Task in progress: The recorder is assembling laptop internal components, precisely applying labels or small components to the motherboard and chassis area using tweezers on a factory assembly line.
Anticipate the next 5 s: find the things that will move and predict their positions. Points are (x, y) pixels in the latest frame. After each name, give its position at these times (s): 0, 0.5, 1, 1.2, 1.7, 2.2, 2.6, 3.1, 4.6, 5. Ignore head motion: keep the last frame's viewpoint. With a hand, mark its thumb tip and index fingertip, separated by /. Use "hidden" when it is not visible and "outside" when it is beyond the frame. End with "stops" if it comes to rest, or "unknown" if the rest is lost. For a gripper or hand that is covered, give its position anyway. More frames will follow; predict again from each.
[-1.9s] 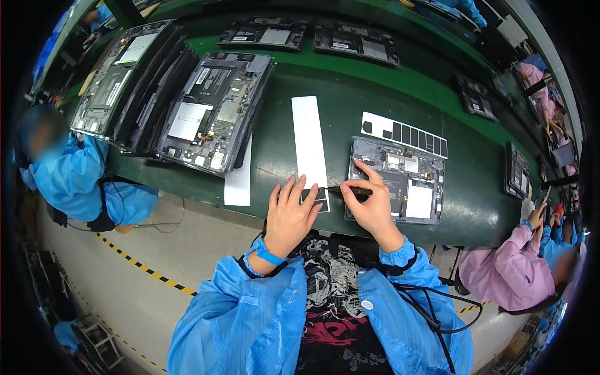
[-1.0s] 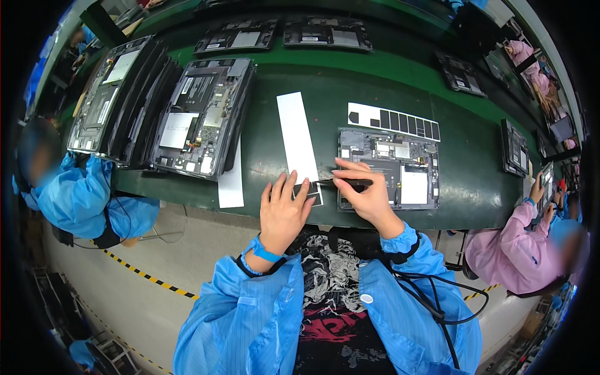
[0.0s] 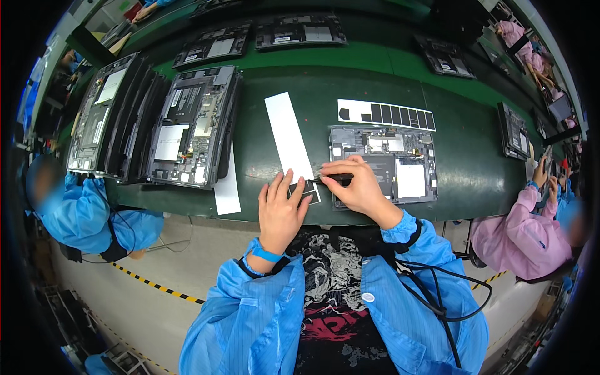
black tweezers: (333, 177) (445, 148) (432, 140) (432, 141) (429, 141) (430, 138) (435, 131) (439, 160) hidden hidden
open laptop chassis: (382, 165) (382, 165) (382, 165) (382, 165) (382, 165) (382, 165) (382, 165) (385, 165) (328, 32) (328, 32)
open laptop chassis: (300, 31) (300, 31) (300, 31) (300, 31) (300, 31) (300, 31) (300, 31) (300, 31) (300, 31) (238, 33)
small black sticker: (305, 187) (418, 148) (406, 149) (405, 152) (403, 151) (406, 150) hidden hidden hidden hidden
left hand: (307, 198)/(301, 180) (375, 200)/(376, 174) (408, 198)/(415, 171) (408, 198)/(416, 173) (408, 198)/(418, 174) (411, 197)/(421, 170) (410, 197)/(420, 159) (346, 205)/(339, 178) (293, 178)/(291, 172) (296, 182)/(293, 181)
right hand: (326, 182)/(324, 174) (442, 141)/(438, 138) (431, 135)/(428, 137) (432, 136)/(429, 137) (427, 137)/(424, 137) (428, 135)/(424, 135) (440, 128)/(432, 126) (439, 174)/(437, 164) (370, 32)/(369, 32) (277, 23)/(291, 17)

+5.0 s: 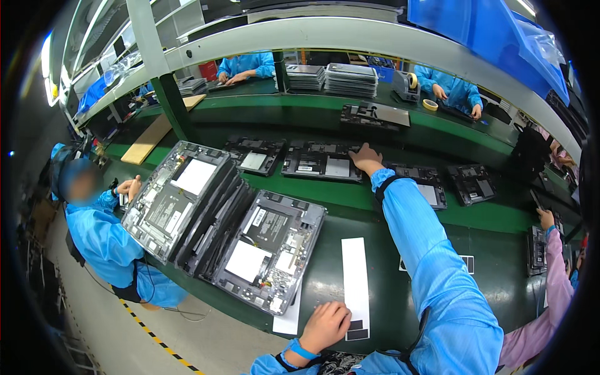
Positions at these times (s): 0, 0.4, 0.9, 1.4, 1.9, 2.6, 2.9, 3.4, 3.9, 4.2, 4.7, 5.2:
black tweezers: hidden hidden hidden (468, 295) (447, 254) (437, 258) (436, 258) (466, 269) (459, 283) stops
open laptop chassis: (322, 161) (314, 154) (418, 195) (425, 313) stops
small black sticker: hidden hidden hidden (430, 263) (430, 263) (430, 263) (429, 262) (444, 273) (441, 284) (441, 284) (443, 285) (436, 283)
left hand: (349, 315)/(347, 313) (351, 317)/(348, 315) (349, 314)/(345, 291) (384, 330)/(380, 302) (417, 282)/(414, 262) (417, 288)/(415, 265) (418, 288)/(415, 265) (423, 279)/(418, 267) (429, 286)/(421, 286) (427, 286)/(419, 288) (430, 283)/(421, 289) (429, 284)/(416, 288)
right hand: (351, 152)/(364, 146) (347, 142)/(354, 136) (462, 174)/(464, 161) (460, 299)/(464, 287) (446, 251)/(440, 253) (435, 257)/(433, 257) (434, 257)/(432, 255) (463, 265)/(460, 264) (456, 280)/(452, 279) stops

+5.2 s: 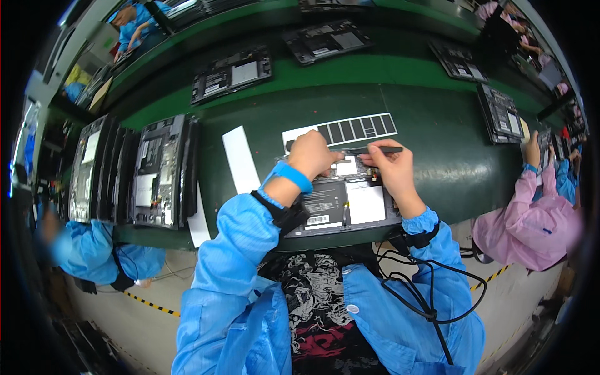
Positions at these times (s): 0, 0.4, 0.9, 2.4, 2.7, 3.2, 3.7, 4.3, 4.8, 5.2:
black tweezers: (377, 150) (366, 194) (274, 198) (353, 163) (351, 161) (349, 161) (290, 203) (277, 204) (273, 207) (404, 165)
small black sticker: hidden (259, 215) (253, 214) (319, 170) (317, 167) (317, 166) hidden hidden hidden hidden
small black sticker: hidden hidden hidden (245, 217) (245, 217) (245, 217) (245, 217) (245, 217) (248, 221) (366, 169)
left hand: (344, 157)/(328, 164) (260, 218)/(252, 204) (259, 223)/(253, 209) (315, 220)/(316, 199) (316, 219)/(316, 198) (337, 213)/(326, 177) (268, 225)/(252, 209) unknown
right hand: (374, 147)/(372, 145) (351, 191)/(350, 187) (269, 199)/(273, 195) (347, 159)/(345, 156) (345, 158)/(342, 157) (343, 159)/(340, 156) (286, 200)/(289, 196) (268, 203)/(273, 200) (266, 208)/(267, 205) (400, 160)/(395, 156)

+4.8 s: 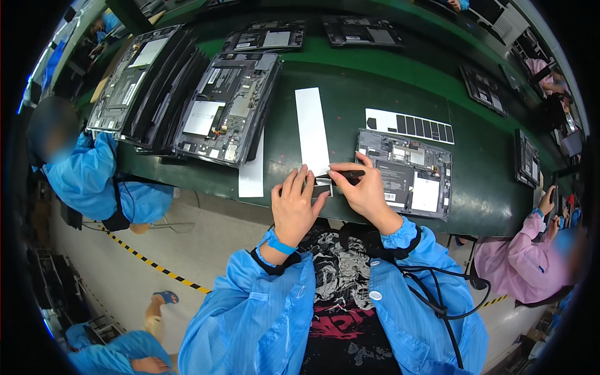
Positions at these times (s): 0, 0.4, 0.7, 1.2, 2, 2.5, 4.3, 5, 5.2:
black tweezers: (341, 174) (458, 171) (455, 162) (449, 163) (454, 159) (462, 158) hidden hidden (448, 172)
open laptop chassis: (403, 175) (403, 175) (403, 175) (403, 175) (403, 175) (403, 175) (290, 21) (346, 33) (346, 33)
open laptop chassis: (363, 32) (363, 32) (363, 32) (363, 32) (363, 32) (363, 32) (417, 103) (370, 98) (392, 164)
small black sticker: (319, 181) (434, 163) (437, 158) (431, 162) (433, 158) hidden hidden hidden hidden
left hand: (323, 193)/(312, 174) (381, 198)/(380, 178) (432, 204)/(435, 180) (428, 210)/(433, 194) (434, 211)/(439, 178) (431, 214)/(434, 192) (295, 21)/(295, 23) (365, 117)/(362, 110) (388, 187)/(388, 189)
right hand: (335, 174)/(334, 171) (456, 165)/(452, 161) (457, 157)/(451, 154) (448, 159)/(442, 158) (454, 155)/(448, 152) (463, 151)/(456, 147) (464, 132)/(470, 124) (451, 114)/(436, 104) (435, 184)/(446, 165)

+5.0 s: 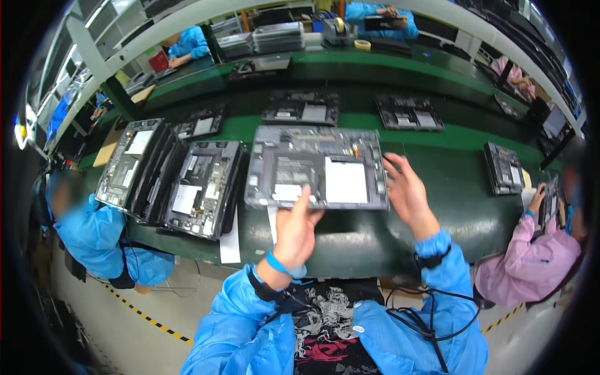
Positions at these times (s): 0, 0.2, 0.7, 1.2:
black tweezers: hidden (410, 216) (393, 198) (376, 182)
open laptop chassis: (317, 169) (350, 222) (356, 232) (356, 232)
left hand: (308, 189)/(308, 182) (345, 244)/(350, 244) (340, 210)/(336, 200) (353, 206)/(346, 184)
right hand: (398, 161)/(385, 156) (398, 231)/(408, 210) (406, 195)/(400, 187) (368, 183)/(370, 183)

